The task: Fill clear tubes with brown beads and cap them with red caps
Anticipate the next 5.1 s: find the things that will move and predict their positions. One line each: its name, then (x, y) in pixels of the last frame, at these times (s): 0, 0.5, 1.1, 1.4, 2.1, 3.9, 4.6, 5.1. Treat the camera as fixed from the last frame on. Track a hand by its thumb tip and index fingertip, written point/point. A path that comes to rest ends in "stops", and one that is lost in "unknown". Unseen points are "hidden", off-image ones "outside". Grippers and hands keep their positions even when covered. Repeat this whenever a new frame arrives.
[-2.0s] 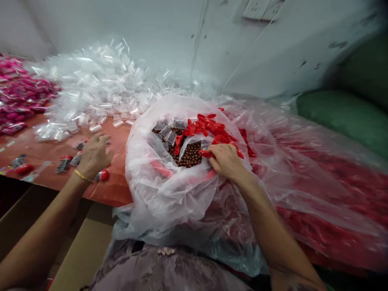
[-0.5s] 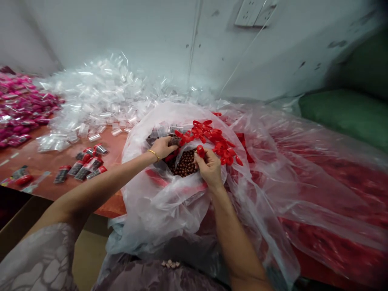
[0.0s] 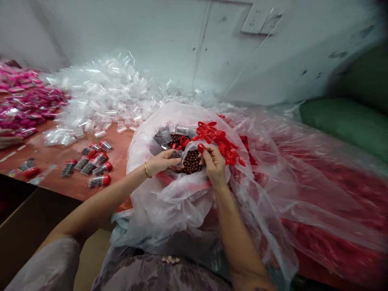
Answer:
clear tube of brown beads: (176, 154) (177, 155) (176, 159) (177, 161) (173, 163) (96, 162) stops
red cap: (201, 149) (199, 153) (183, 155) (185, 158) (183, 158) (105, 159) stops
clear tube of brown beads: hidden hidden hidden hidden hidden hidden (178, 144) (179, 155)
red cap: hidden hidden hidden hidden hidden (214, 144) (211, 145) (193, 145)
left hand: (187, 160)/(181, 161) (187, 162)/(183, 159) (186, 167)/(181, 162) (186, 168)/(180, 165) (180, 167)/(177, 164) unknown
right hand: (204, 151)/(201, 151) (190, 157)/(190, 151) (185, 160)/(177, 150) (187, 154)/(179, 153) (187, 138)/(174, 137) (206, 140)/(206, 139) (206, 147)/(205, 142) (193, 144)/(192, 148)

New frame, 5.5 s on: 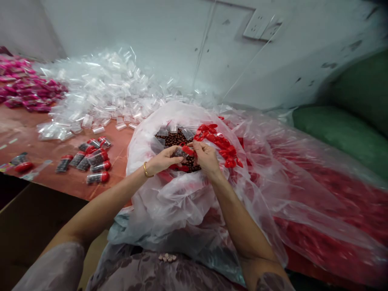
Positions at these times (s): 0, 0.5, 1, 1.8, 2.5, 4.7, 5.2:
clear tube of brown beads: (178, 151) (177, 151) (179, 160) (180, 167) (99, 155) (98, 161) (98, 161)
red cap: (188, 150) (183, 146) (187, 157) (186, 167) (108, 164) (109, 159) (109, 159)
clear tube of brown beads: hidden hidden hidden hidden hidden (185, 135) (182, 152)
red cap: hidden hidden hidden hidden (173, 166) hidden (196, 145)
left hand: (188, 160)/(185, 155) (186, 158)/(181, 155) (188, 167)/(181, 165) (186, 173)/(181, 168) (109, 156)/(103, 156) (189, 142)/(186, 138) (186, 159)/(184, 154)
right hand: (195, 139)/(189, 147) (185, 149)/(179, 143) (186, 160)/(184, 155) (178, 143)/(166, 135) (177, 169)/(175, 168) unknown

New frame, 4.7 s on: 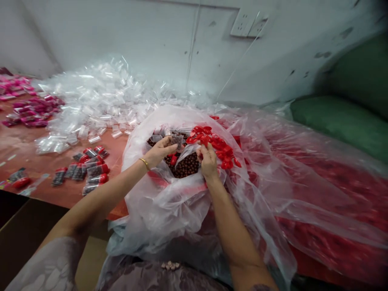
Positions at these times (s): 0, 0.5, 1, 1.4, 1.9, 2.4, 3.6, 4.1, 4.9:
clear tube of brown beads: (176, 140) (174, 157) (173, 157) (171, 156) (172, 157) (170, 157) (174, 165) (171, 161) (174, 164)
red cap: hidden (189, 149) (187, 157) (180, 150) (177, 149) (176, 153) (182, 164) (178, 158) (180, 163)
left hand: (180, 147)/(178, 142) (178, 165)/(178, 159) (177, 160)/(176, 158) (178, 161)/(176, 156) (179, 160)/(176, 158) (180, 161)/(174, 160) (181, 172)/(175, 169) (179, 169)/(175, 165) (178, 172)/(175, 171)

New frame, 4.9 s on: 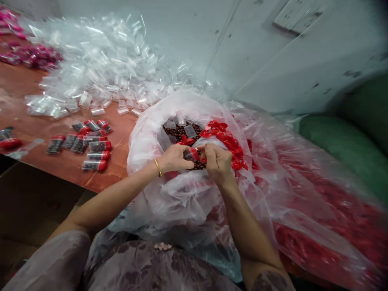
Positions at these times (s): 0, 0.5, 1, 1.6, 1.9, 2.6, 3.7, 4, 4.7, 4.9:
clear tube of brown beads: (188, 154) (186, 164) (105, 138) (99, 143) (96, 145) stops
red cap: (195, 154) (193, 164) (111, 134) (108, 140) (107, 143) stops
clear tube of brown beads: hidden hidden hidden hidden hidden (190, 129) (183, 142) (183, 144) (183, 145) (184, 147)
red cap: hidden hidden (177, 148) (204, 146) (206, 147) (215, 147) (196, 156) (197, 151) (200, 138) (193, 139)
left hand: (191, 164)/(187, 162) (189, 170)/(187, 167) (116, 142)/(110, 143) (178, 129)/(178, 132) (187, 146)/(177, 144) (192, 131)/(188, 132) (189, 153)/(186, 142) (192, 153)/(188, 143) (193, 153)/(188, 148) (195, 154)/(188, 149)
right hand: (206, 145)/(194, 146) (200, 133)/(182, 125) (183, 146)/(177, 143) (205, 152)/(200, 150) (207, 150)/(201, 148) (213, 148)/(208, 152) (194, 159)/(196, 161) unknown

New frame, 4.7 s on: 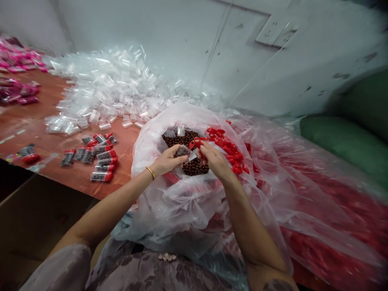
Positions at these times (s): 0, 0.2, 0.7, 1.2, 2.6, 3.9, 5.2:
clear tube of brown beads: (182, 151) (183, 153) (182, 157) (185, 165) hidden hidden hidden
red cap: (198, 144) (191, 146) (188, 154) (193, 164) hidden hidden hidden
clear tube of brown beads: hidden hidden hidden hidden hidden (180, 156) (186, 150)
red cap: hidden hidden hidden hidden (205, 148) (210, 147) (211, 155)
left hand: (192, 158)/(187, 155) (193, 159)/(187, 155) (191, 163)/(184, 161) (190, 173)/(185, 170) (172, 134)/(173, 135) (188, 159)/(182, 158) (193, 159)/(188, 153)
right hand: (199, 145)/(190, 148) (194, 151)/(186, 143) (194, 163)/(186, 150) (197, 137)/(180, 135) (203, 156)/(202, 151) (207, 153)/(206, 150) (204, 156)/(202, 156)

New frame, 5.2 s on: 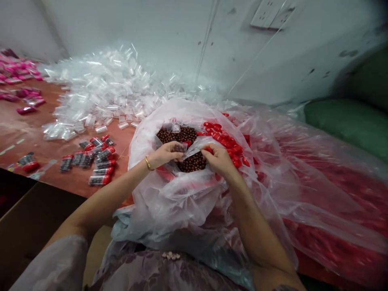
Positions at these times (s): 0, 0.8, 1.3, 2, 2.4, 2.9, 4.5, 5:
clear tube of brown beads: (181, 148) (179, 149) (180, 150) (179, 149) (179, 150) (178, 150) (108, 141) hidden
red cap: (207, 150) (195, 142) (203, 161) (193, 158) (192, 140) (186, 145) (113, 137) hidden
red cap: hidden hidden hidden hidden hidden hidden (178, 150) (206, 146)
left hand: (188, 157)/(184, 150) (185, 159)/(184, 150) (187, 158)/(186, 150) (187, 158)/(185, 151) (186, 158)/(185, 153) (185, 156)/(180, 156) (114, 143)/(111, 141) (169, 140)/(174, 145)
right hand: (200, 152)/(199, 153) (182, 140)/(183, 144) (207, 137)/(201, 150) (199, 160)/(194, 157) (190, 146)/(187, 139) (187, 151)/(182, 141) (182, 148)/(179, 144) (205, 142)/(199, 139)

